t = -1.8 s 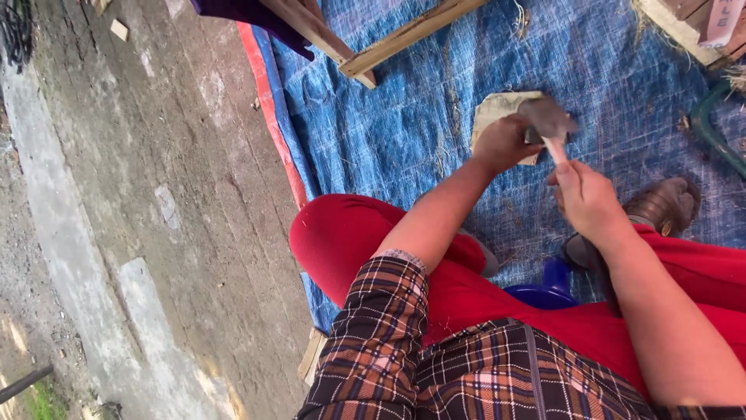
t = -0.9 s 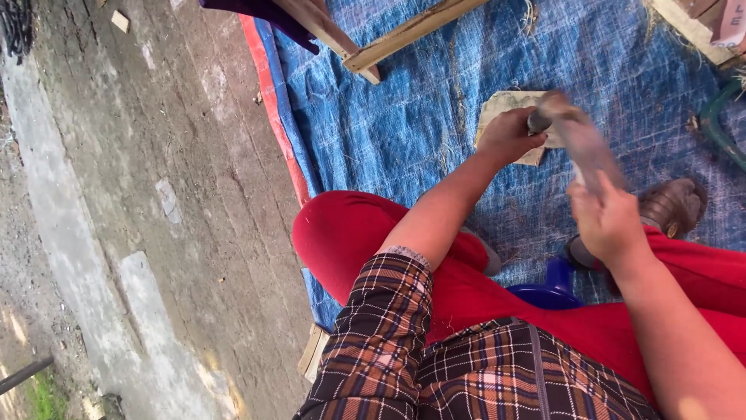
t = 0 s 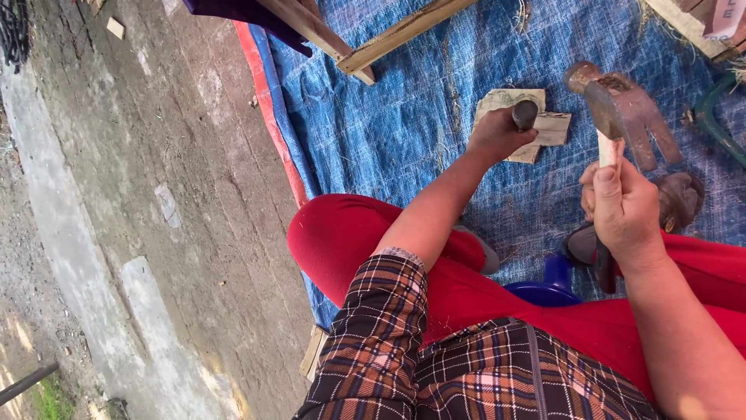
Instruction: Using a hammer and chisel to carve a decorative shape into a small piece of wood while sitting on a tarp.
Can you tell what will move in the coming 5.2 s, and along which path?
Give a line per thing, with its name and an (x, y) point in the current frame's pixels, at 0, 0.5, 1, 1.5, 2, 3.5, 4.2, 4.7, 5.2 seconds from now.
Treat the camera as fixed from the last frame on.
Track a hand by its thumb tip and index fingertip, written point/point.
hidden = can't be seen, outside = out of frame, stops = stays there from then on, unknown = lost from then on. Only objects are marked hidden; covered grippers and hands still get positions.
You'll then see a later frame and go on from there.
claw hammer: (610, 147) (611, 147) (611, 149) (608, 162) (595, 168) (568, 160) (590, 183) (568, 183) (569, 182)
chisel with dark handle: (522, 115) (524, 123) (516, 117) (523, 115) (534, 115) (526, 125) (508, 110) (509, 110) (514, 113)
left hand: (532, 136)/(529, 123) (532, 136)/(536, 114) (531, 130)/(526, 116) (537, 125)/(531, 108) (542, 129)/(539, 110) (535, 138)/(533, 124) (523, 127)/(514, 122) (534, 125)/(514, 129) (534, 128)/(516, 130)
right hand: (603, 166)/(586, 183) (604, 164)/(587, 182) (603, 168)/(586, 185) (602, 186)/(581, 189) (585, 192)/(580, 186) (567, 182)/(557, 188) (590, 159)/(577, 179) (570, 158)/(554, 179) (570, 156)/(556, 178)

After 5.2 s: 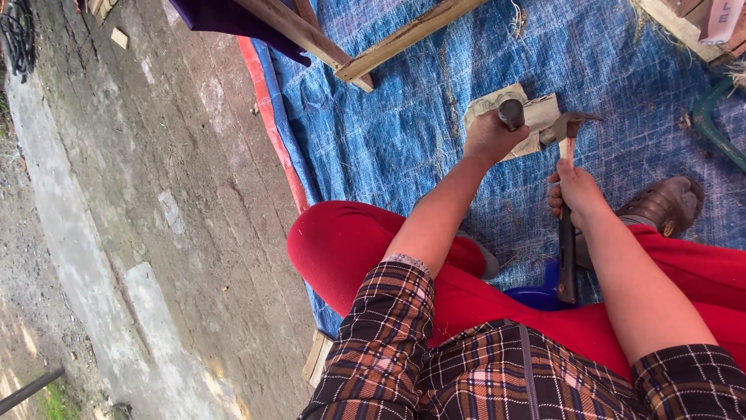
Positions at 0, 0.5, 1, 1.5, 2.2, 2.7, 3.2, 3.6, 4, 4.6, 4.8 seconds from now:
claw hammer: (567, 182) (573, 176) (606, 126) (553, 155) (588, 159) (590, 170) (594, 152) (594, 152) (596, 154) (558, 164) (565, 161)
chisel with dark handle: (511, 114) (509, 116) (515, 118) (524, 130) (526, 120) (521, 118) (518, 113) (521, 114) (517, 113) (515, 119) (519, 123)
left hand: (531, 129)/(513, 131) (531, 127)/(515, 131) (528, 130)/(518, 118) (534, 145)/(525, 142) (530, 133)/(527, 115) (527, 134)/(521, 118) (526, 130)/(517, 123) (528, 133)/(522, 125) (527, 132)/(520, 124) (529, 139)/(519, 139) (523, 139)/(519, 132)
right hand: (567, 156)/(553, 179) (571, 152)/(558, 175) (599, 126)/(582, 146) (559, 176)/(561, 187) (589, 188)/(572, 189) (587, 193)/(567, 193) (597, 170)/(575, 188) (598, 169)/(575, 185) (600, 170)/(576, 187) (562, 184)/(556, 171) (567, 184)/(554, 191)

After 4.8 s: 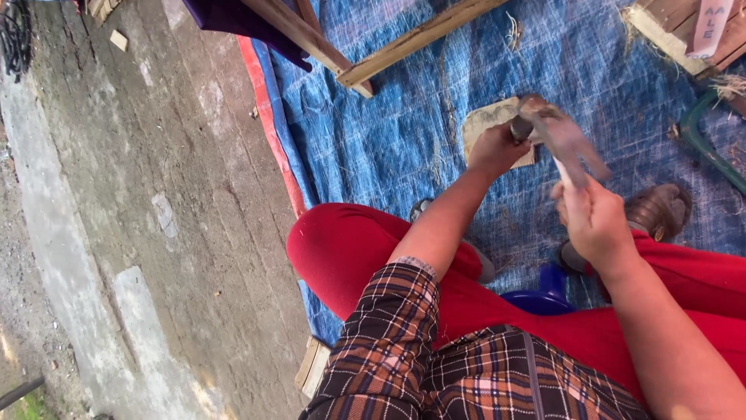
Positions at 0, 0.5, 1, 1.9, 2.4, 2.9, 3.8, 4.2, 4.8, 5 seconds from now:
claw hammer: (567, 167) (584, 165) (592, 163) (607, 172) (579, 163) (571, 159) (594, 157) (594, 158) (574, 169) (564, 162)
chisel with dark handle: (520, 129) (522, 129) (515, 116) (530, 118) (525, 115) (502, 112) (490, 113) (506, 119) (515, 116) (515, 120)
left hand: (524, 145)/(520, 138) (526, 147)/(523, 133) (532, 128)/(517, 125) (538, 129)/(528, 110) (532, 132)/(523, 116) (521, 127)/(502, 118) (512, 123)/(492, 103) (515, 136)/(506, 107) (518, 134)/(516, 106) (515, 137)/(516, 113)
right hand: (569, 189)/(556, 196) (589, 185)/(569, 199) (597, 180)/(577, 196) (599, 201)/(580, 187) (571, 196)/(560, 188) (571, 179)/(550, 191) (597, 172)/(570, 192) (593, 180)/(573, 196) (575, 193)/(554, 194) (565, 189)/(548, 193)

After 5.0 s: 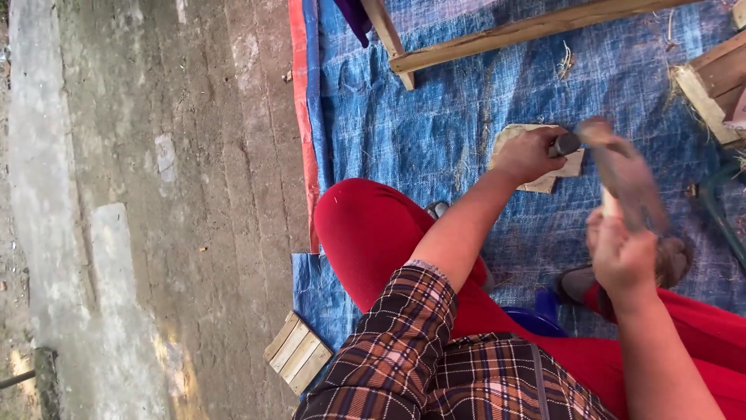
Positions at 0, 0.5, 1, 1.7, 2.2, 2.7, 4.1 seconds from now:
claw hammer: (615, 196) (616, 199) (628, 194) (628, 194) (624, 195) (623, 195) (580, 181)
chisel with dark handle: (564, 145) (568, 146) (557, 130) (543, 120) (538, 119) (542, 126) (545, 148)
left hand: (560, 161)/(567, 138) (564, 163)/(568, 133) (558, 144)/(558, 125) (544, 137)/(545, 119) (539, 137)/(545, 116) (539, 143)/(549, 116) (547, 154)/(544, 145)
right hand: (610, 222)/(591, 222) (608, 220)/(590, 224) (624, 211)/(601, 222) (626, 209)/(603, 222) (621, 210)/(601, 222) (623, 210)/(598, 220) (580, 199)/(568, 215)

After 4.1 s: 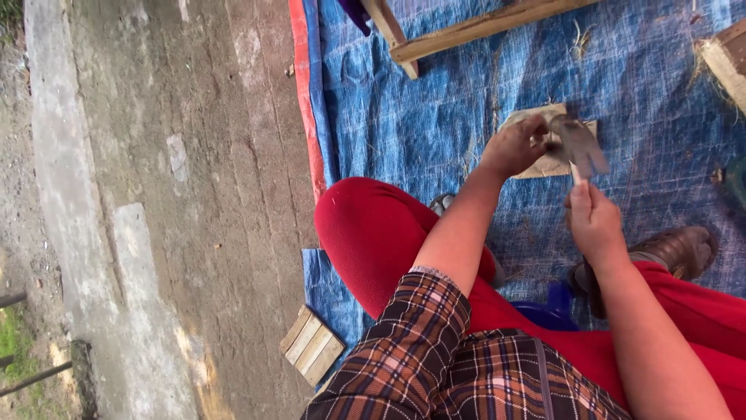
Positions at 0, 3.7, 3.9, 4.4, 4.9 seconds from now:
claw hammer: (579, 170) (665, 300) (621, 191) (583, 180) (570, 175)
right hand: (580, 189)/(568, 206) (719, 257)/(715, 276) (617, 211)/(583, 213) (578, 194)/(563, 210) (574, 189)/(558, 209)

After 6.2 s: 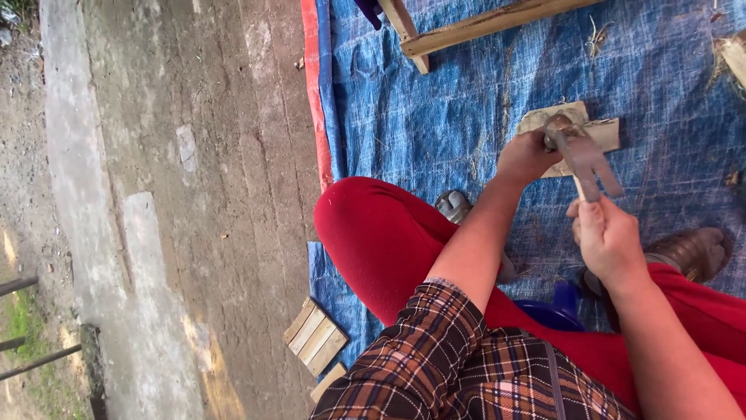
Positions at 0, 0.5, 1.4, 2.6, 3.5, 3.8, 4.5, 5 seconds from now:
claw hammer: (584, 182) (604, 189) (616, 199) (616, 194) (603, 183) (641, 182) (644, 181) (633, 203)
left hand: (560, 155)/(550, 146) (561, 158)/(557, 144) (562, 159)/(556, 145) (560, 165)/(556, 152) (556, 160)/(555, 141) (558, 159)/(557, 137) (558, 158)/(560, 136) (562, 162)/(568, 137)
right hand: (588, 204)/(572, 217) (599, 215)/(586, 214) (607, 224)/(595, 218) (605, 225)/(593, 215) (605, 199)/(589, 220) (645, 201)/(612, 217) (644, 198)/(615, 217) (618, 230)/(597, 222)

